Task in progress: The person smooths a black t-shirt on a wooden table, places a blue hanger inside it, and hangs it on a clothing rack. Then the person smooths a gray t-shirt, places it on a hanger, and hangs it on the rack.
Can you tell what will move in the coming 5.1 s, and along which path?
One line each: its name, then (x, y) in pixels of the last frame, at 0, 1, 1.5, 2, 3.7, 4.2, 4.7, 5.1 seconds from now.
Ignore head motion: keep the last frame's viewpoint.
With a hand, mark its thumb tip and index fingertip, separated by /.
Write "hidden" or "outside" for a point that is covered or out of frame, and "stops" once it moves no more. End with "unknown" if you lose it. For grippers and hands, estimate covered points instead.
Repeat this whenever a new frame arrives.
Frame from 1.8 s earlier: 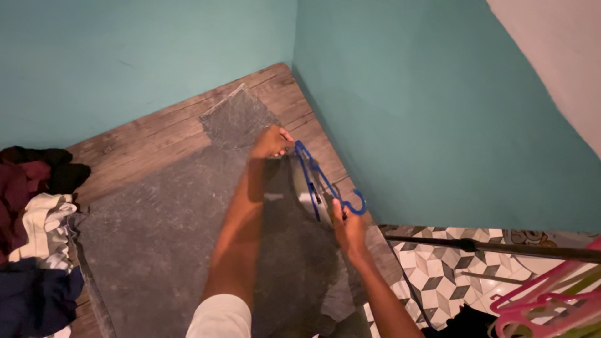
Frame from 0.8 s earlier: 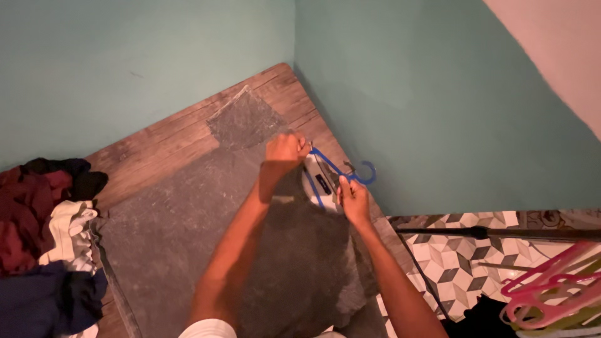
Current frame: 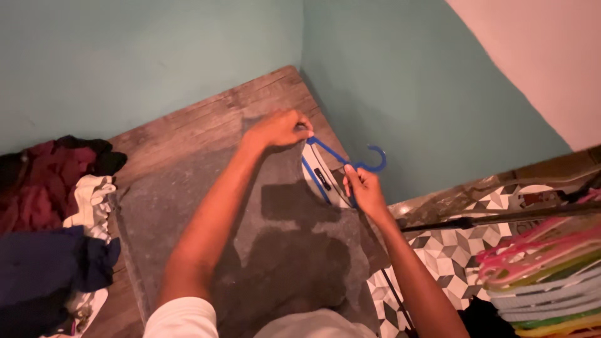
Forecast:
gray t-shirt: (252, 235) (318, 299) (284, 304) (278, 283) hidden hidden hidden (286, 314)
blue plastic hanger: (340, 167) (400, 157) (363, 122) (338, 134) hidden hidden hidden hidden
left hand: (309, 136)/(307, 130) (397, 188)/(396, 189) (372, 137)/(375, 140) (322, 143)/(314, 151) unknown
right hand: (348, 169)/(345, 185) (420, 175)/(397, 190) (294, 314)/(328, 273) (339, 287)/(380, 246) (319, 270)/(336, 256) (288, 289)/(299, 274) (269, 287)/(269, 263) (309, 293)/(315, 285)

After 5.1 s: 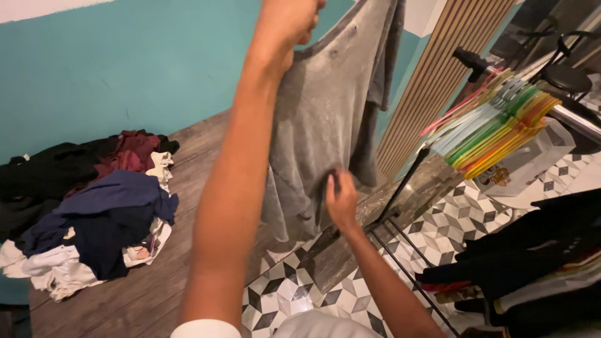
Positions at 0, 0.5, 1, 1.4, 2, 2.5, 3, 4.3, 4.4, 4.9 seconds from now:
gray t-shirt: (324, 117) (322, 112) (341, 157) (337, 134) (340, 134) (394, 176) (382, 186) (410, 180) (401, 176) (389, 210)
blue plastic hanger: hidden hidden (351, 32) (350, 44) (361, 21) (402, 57) (434, 21) (450, 59) (450, 65) (471, 137)
left hand: outside/(313, 11) outside/(322, 12) (338, 7)/(358, 18) (387, 130)/(348, 96) (392, 143)/(372, 120) (332, 85)/(293, 56) (348, 137)/(307, 107) (384, 144)/(380, 129) (358, 99)/(345, 76) (396, 111)/(402, 105)
right hand: (331, 180)/(335, 176) (318, 181)/(313, 167) (352, 51)/(361, 46) outside/(377, 17) (369, 21)/(368, 47) (430, 69)/(425, 88) (476, 23)/(464, 57) (460, 72)/(445, 87) (458, 84)/(443, 90) (483, 146)/(478, 149)

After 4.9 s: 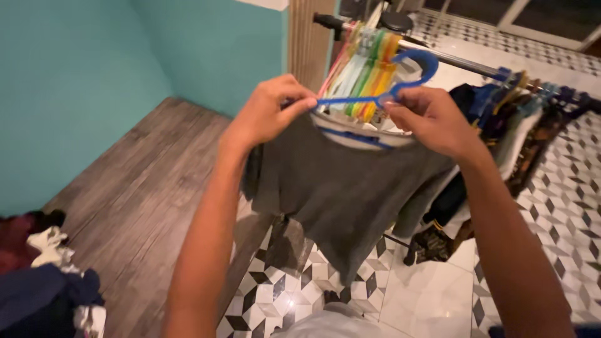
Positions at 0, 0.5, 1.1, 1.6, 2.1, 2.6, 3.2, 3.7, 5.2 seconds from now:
gray t-shirt: (343, 192) (392, 183) (412, 162) (433, 151) (435, 150) (447, 163) (454, 137) (449, 111) (453, 80)
blue plastic hanger: (380, 103) (426, 138) (443, 131) (450, 126) (443, 144) (437, 156) (448, 144) (462, 125) (469, 109)
left hand: (313, 103)/(314, 95) (356, 140)/(360, 128) (383, 128)/(384, 121) (387, 129)/(389, 124) (411, 130)/(402, 129) (434, 159)/(431, 167) (448, 148)/(448, 150) (459, 131)/(458, 135) (470, 116)/(472, 98)
right hand: (391, 107)/(388, 111) (433, 140)/(440, 160) (446, 135)/(448, 152) (454, 130)/(452, 145) (439, 156)/(436, 167) (437, 168)/(435, 165) (446, 172)/(452, 167) (448, 146)/(455, 147) (445, 139)/(457, 145)

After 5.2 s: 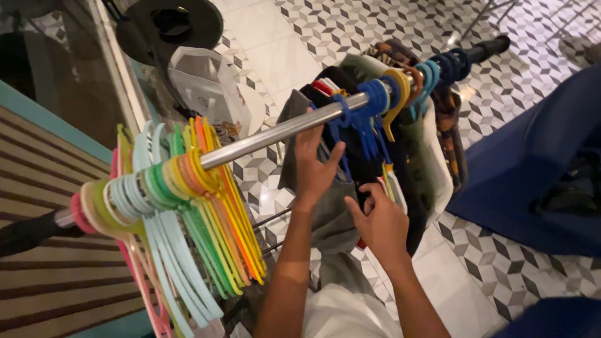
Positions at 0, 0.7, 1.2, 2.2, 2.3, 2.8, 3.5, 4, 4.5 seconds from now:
gray t-shirt: (324, 202) (328, 163) stops
blue plastic hanger: (338, 141) (347, 128) stops
left hand: (344, 144)/(323, 115) (347, 132)/(338, 112) (316, 129)/(306, 110) (338, 164)/(321, 145) (340, 163)/(323, 144) (367, 177)/(333, 148) (398, 187)/(372, 159) (397, 204)/(368, 186) (391, 294)/(357, 275)
right hand: (347, 200)/(362, 192) (358, 214)/(369, 212) (357, 212)/(372, 208) (357, 208)/(370, 182) (356, 210)/(370, 183) (375, 214)/(393, 190) (396, 230)/(402, 199) (428, 244)/(422, 217) (415, 293)/(403, 265)

